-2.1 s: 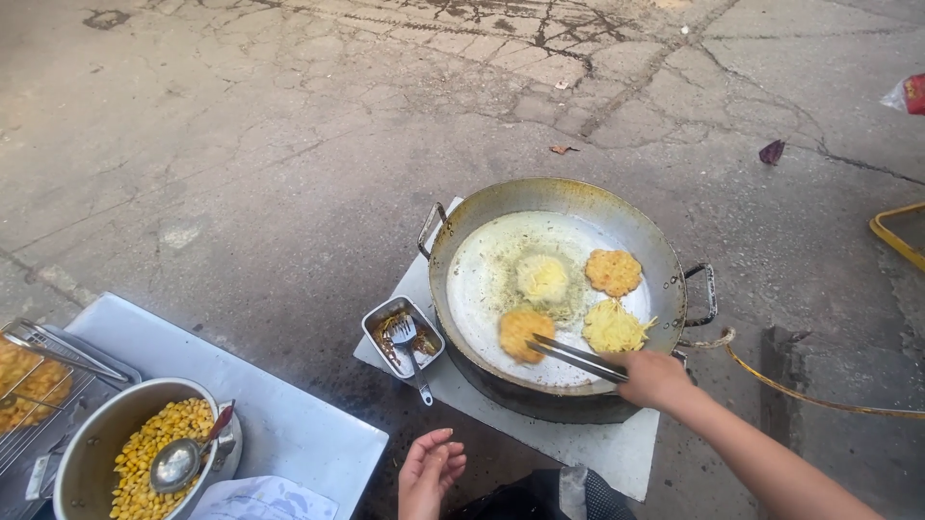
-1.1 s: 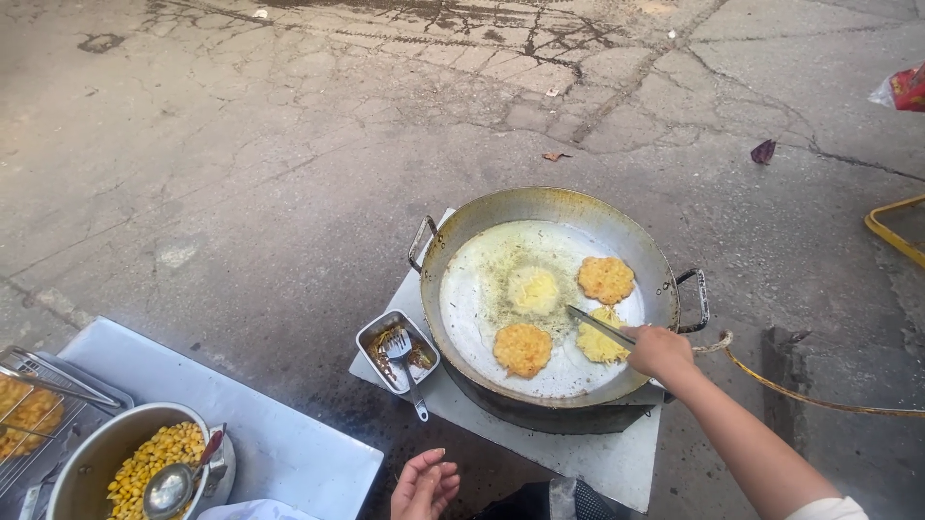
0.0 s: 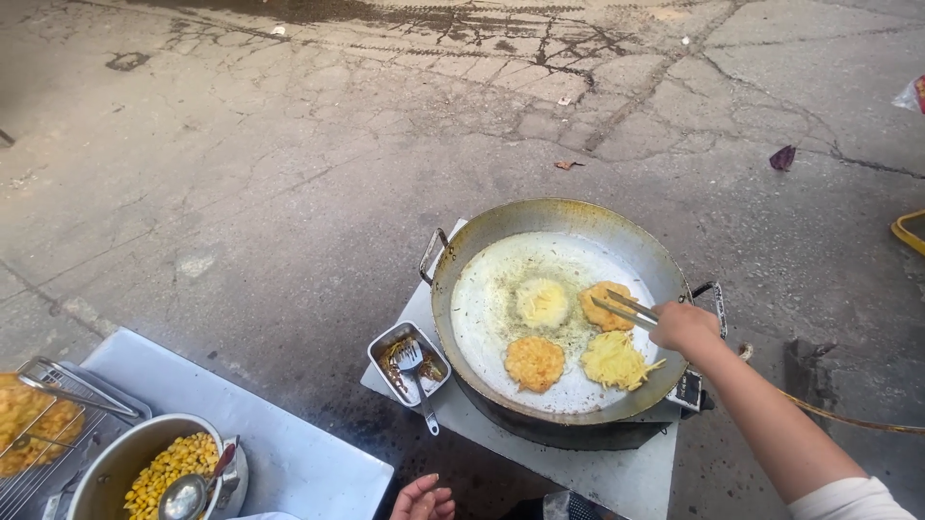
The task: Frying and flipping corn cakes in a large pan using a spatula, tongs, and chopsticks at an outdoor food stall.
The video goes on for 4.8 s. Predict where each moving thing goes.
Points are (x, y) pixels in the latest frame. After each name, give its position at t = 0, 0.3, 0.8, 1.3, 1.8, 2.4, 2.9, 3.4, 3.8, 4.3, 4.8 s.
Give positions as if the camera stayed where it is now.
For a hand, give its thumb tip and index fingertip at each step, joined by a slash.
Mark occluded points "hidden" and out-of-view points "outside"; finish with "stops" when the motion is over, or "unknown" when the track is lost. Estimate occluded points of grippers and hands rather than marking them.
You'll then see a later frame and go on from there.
metal tongs: (630, 311) (568, 312) (501, 297) (146, 503) outside outside stops
metal ladle with red handle: (197, 488) (197, 488) (197, 488) (197, 488) (197, 488) (241, 450) (201, 481) outside outside (155, 498) (161, 519)
left hand: (435, 492)/(438, 479) (436, 487)/(442, 476) outside outside outside unknown
right hand: (666, 328)/(647, 306) (608, 329)/(585, 310) (529, 339)/(529, 298) outside/(161, 499) outside (255, 420)/(272, 420) (204, 441)/(216, 446) outside outside (186, 457)/(179, 466) (248, 515)/(224, 512)

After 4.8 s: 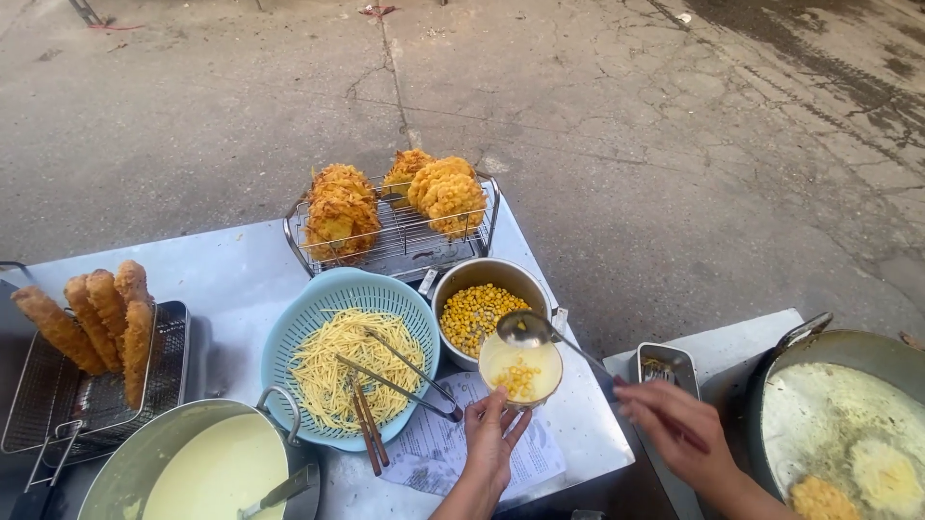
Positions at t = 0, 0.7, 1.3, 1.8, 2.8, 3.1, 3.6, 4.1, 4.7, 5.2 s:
small patterned bowl: (520, 367) (508, 402) (538, 354) (491, 352) (422, 340) (415, 345) outside outside outside outside
metal ladle with red handle: (581, 355) (511, 340) (598, 395) (550, 376) (529, 305) (508, 296) (491, 347) stops
large metal ladle with black handle: (277, 494) (277, 494) (277, 494) (277, 494) (277, 494) (277, 494) (277, 494) (239, 452) (264, 452) (213, 498)
left hand: (501, 390)/(491, 404) (492, 424)/(477, 436) (506, 369)/(501, 387) (461, 370)/(450, 385) (404, 352)/(382, 368) (392, 364)/(373, 374) outside outside outside outside
right hand: (633, 410)/(616, 390) (532, 341)/(524, 341) (654, 484)/(636, 470) (622, 454)/(605, 444) (575, 334)/(560, 335) (576, 357)/(559, 351) (387, 420)/(385, 383) (285, 445)/(275, 455) (311, 461)/(304, 464) (264, 492)/(267, 491)

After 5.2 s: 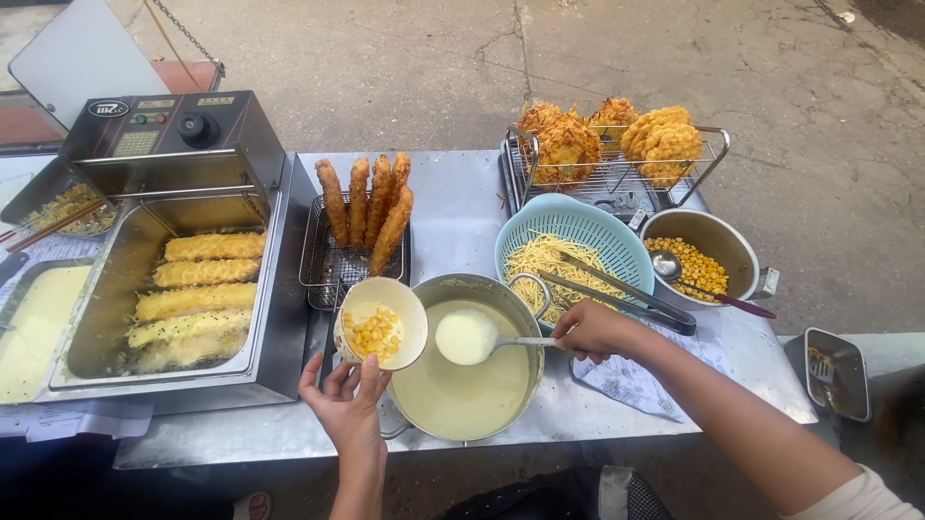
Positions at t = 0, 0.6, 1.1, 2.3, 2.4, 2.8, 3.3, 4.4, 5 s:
small patterned bowl: (382, 325) (439, 327) (418, 325) (772, 264) (829, 273) outside outside outside outside
large metal ladle with black handle: (509, 341) (497, 304) (506, 303) hidden hidden hidden hidden hidden hidden
left hand: (374, 360)/(320, 356) (410, 356)/(384, 359) (394, 355)/(367, 360) (751, 287)/(707, 277) (794, 286)/(758, 277) outside/(918, 307) outside outside outside
right hand: (560, 343)/(553, 346) (583, 334)/(563, 311) (575, 341)/(559, 319) outside outside outside outside outside outside

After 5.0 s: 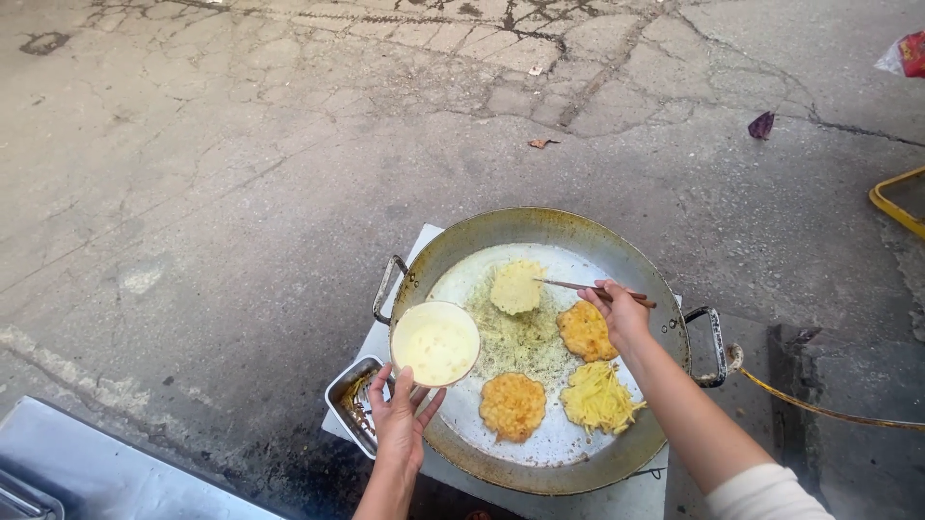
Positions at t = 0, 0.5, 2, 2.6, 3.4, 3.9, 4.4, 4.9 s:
pair of wooden chopsticks: (596, 292) (569, 308) (545, 350) (541, 338) (543, 343) (535, 350) (527, 356) (516, 369)
small patterned bowl: (435, 344) (470, 328) (499, 312) (489, 303) (493, 312) (488, 314) (468, 297) (467, 299)
left hand: (409, 368)/(391, 365) (451, 344)/(425, 344) (504, 342)/(480, 300) (491, 335)/(470, 296) (487, 343)/(471, 307) (482, 345)/(467, 312) (469, 330)/(446, 300) (471, 327)/(446, 304)
right hand: (605, 281)/(601, 282) (571, 296)/(567, 309) (544, 339)/(539, 347) (538, 331)/(533, 339) (532, 335)/(528, 342) (528, 341)/(525, 345) (521, 354)/(517, 357) (506, 367)/(501, 367)

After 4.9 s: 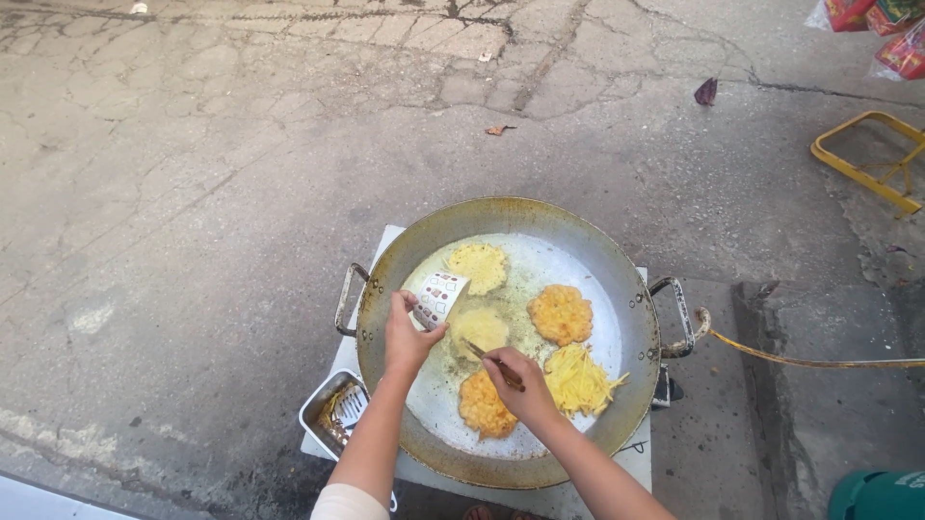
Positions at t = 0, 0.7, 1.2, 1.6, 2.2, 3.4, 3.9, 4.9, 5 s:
pair of wooden chopsticks: (494, 364) (531, 366) (499, 378) (524, 355) (521, 366) (520, 356) (535, 365) outside outside
small patterned bowl: (438, 299) (445, 304) (456, 311) (472, 318) (476, 325) (448, 315) (414, 377) outside outside
left hand: (445, 327)/(416, 307) (447, 327)/(415, 310) (435, 320)/(411, 300) (462, 350)/(447, 326) (465, 358)/(451, 333) (449, 334)/(418, 323) (386, 411)/(374, 411) outside outside
right hand: (484, 364)/(479, 365) (526, 357)/(520, 362) (510, 381)/(495, 370) (514, 350)/(514, 356) (515, 361)/(510, 366) (528, 355)/(514, 350) (563, 350)/(542, 358) outside outside

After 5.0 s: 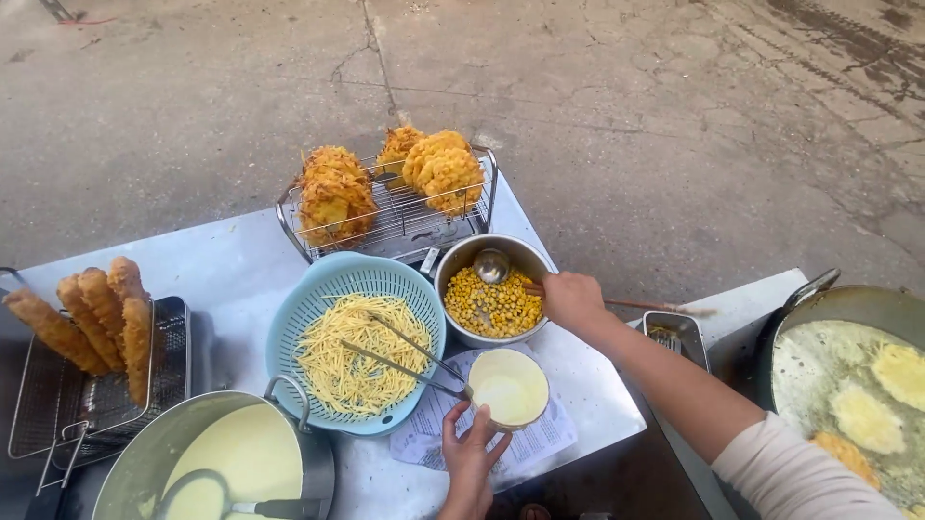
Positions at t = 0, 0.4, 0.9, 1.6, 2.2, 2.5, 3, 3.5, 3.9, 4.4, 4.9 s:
pair of wooden chopsticks: (633, 305) (630, 320) (644, 267) (763, 351) (633, 303) (648, 309) (375, 391) (356, 379) (373, 428) (298, 420) (391, 436)
small patterned bowl: (507, 387) (501, 367) (539, 338) (525, 325) (542, 375) (528, 390) outside outside outside outside (129, 509)
metal ladle with red handle: (516, 280) (505, 306) (568, 268) (599, 324) (510, 295) (513, 315) stops
large metal ladle with black handle: (241, 507) (241, 507) (241, 507) (241, 507) (241, 507) (241, 507) (241, 507) outside outside outside outside
left hand: (486, 405)/(472, 403) (482, 386)/(467, 385) (518, 354)/(503, 357) (503, 348)/(494, 349) (520, 395)/(505, 393) (503, 427)/(472, 403) outside outside outside outside outside
right hand: (544, 298)/(547, 295) (537, 320)/(538, 322) (621, 285)/(612, 292) (682, 368)/(663, 344) (543, 303)/(544, 306) (541, 311)/(551, 319) (290, 449)/(292, 435) (307, 455)/(306, 454) (307, 460)/(296, 465) (288, 468)/(278, 450) (320, 490)/(270, 467)

